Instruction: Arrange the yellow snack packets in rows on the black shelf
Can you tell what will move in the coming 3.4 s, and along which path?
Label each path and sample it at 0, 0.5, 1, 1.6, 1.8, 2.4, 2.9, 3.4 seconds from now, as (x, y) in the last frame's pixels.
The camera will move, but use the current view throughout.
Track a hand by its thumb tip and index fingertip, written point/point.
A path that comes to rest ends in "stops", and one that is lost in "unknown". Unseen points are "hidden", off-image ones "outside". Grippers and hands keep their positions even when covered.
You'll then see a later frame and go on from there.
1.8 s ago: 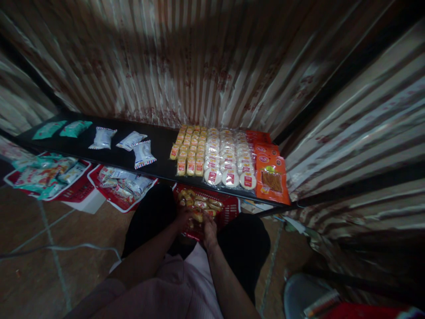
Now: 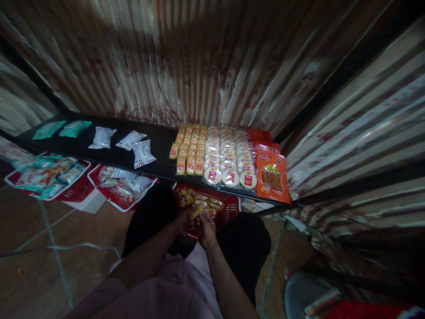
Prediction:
yellow snack packet with red label: (196, 212) (197, 212) (197, 211) (197, 207) (197, 205) (193, 196) (184, 187) (172, 178)
left hand: (192, 207)/(197, 218) (194, 206)/(197, 212) (198, 209)/(194, 212) (197, 209)/(192, 209) (197, 210)/(193, 209) (188, 202)/(188, 196) (179, 194)/(180, 191) (167, 184)/(168, 180)
right hand: (199, 212)/(201, 213) (199, 214)/(201, 213) (199, 213)/(200, 211) (198, 209)/(198, 208) (197, 207)/(197, 206) (193, 201)/(194, 197) (184, 192)/(187, 191) (174, 184)/(176, 177)

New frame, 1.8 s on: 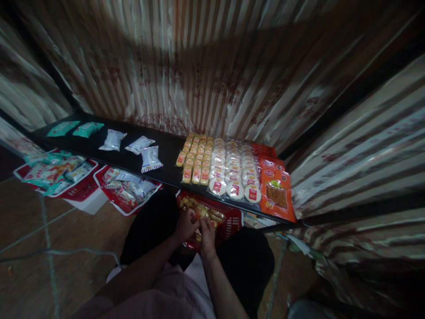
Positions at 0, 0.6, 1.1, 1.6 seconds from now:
yellow snack packet with red label: (200, 215) (197, 205) (189, 195) (178, 185)
left hand: (199, 220)/(195, 219) (192, 211)/(192, 205) (184, 202)/(184, 199) (173, 191)/(174, 187)
right hand: (201, 217)/(200, 216) (197, 210)/(198, 207) (189, 201)/(191, 199) (180, 191)/(182, 185)

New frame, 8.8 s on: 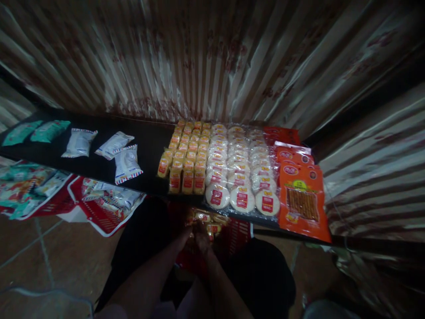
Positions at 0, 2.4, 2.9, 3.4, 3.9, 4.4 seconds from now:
yellow snack packet with red label: hidden (198, 232) (196, 232) (195, 235) (197, 236) (200, 241)

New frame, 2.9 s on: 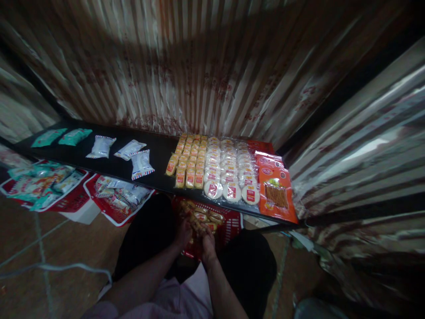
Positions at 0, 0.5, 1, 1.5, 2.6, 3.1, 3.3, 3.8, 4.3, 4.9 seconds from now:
yellow snack packet with red label: (196, 224) (196, 226) (197, 225) (200, 230) (198, 229) (197, 233) (196, 234) (195, 231) (192, 231) (190, 223)
right hand: (199, 228)/(201, 225) (200, 231)/(200, 225) (204, 227)/(203, 223) (207, 225)/(206, 226) (207, 225)/(205, 228) (204, 228)/(204, 227) (202, 229)/(202, 228) (199, 231)/(200, 228) (195, 233)/(197, 229) (191, 228)/(194, 223)

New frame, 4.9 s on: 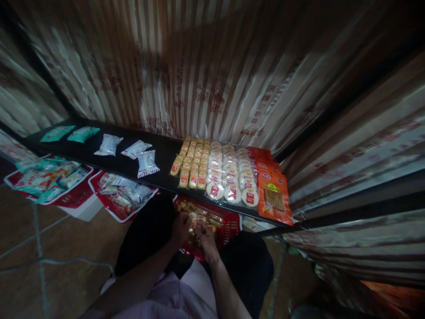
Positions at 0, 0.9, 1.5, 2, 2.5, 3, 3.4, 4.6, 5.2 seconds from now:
yellow snack packet with red label: (192, 222) (165, 189) (161, 177) (163, 166) (165, 161) (167, 161) (168, 161) (170, 159) (177, 160)
left hand: (191, 217)/(190, 218) (173, 197)/(173, 194) (167, 186)/(167, 181) (167, 176)/(168, 171) (169, 174)/(170, 170) (170, 175)/(172, 171) (171, 176)/(173, 172) (173, 167)/(172, 162) (181, 170)/(178, 163)
right hand: (193, 226)/(195, 222) (177, 200)/(177, 197) (173, 190)/(175, 182) (171, 180)/(174, 175) (170, 176)/(170, 173) (171, 179)/(172, 174) (172, 181)/(171, 174) (179, 181)/(179, 174) (190, 179)/(191, 172)

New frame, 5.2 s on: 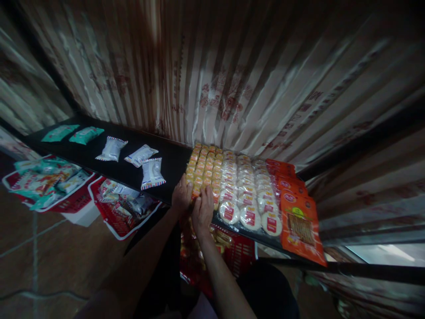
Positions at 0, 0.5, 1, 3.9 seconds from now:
yellow snack packet with red label: (189, 182) (189, 181) (188, 184) (231, 242)
left hand: (189, 184)/(186, 175) (187, 182)/(186, 172) (182, 178)/(181, 169) unknown
right hand: (200, 199)/(201, 188) (202, 196)/(207, 184) (201, 197)/(206, 185) outside

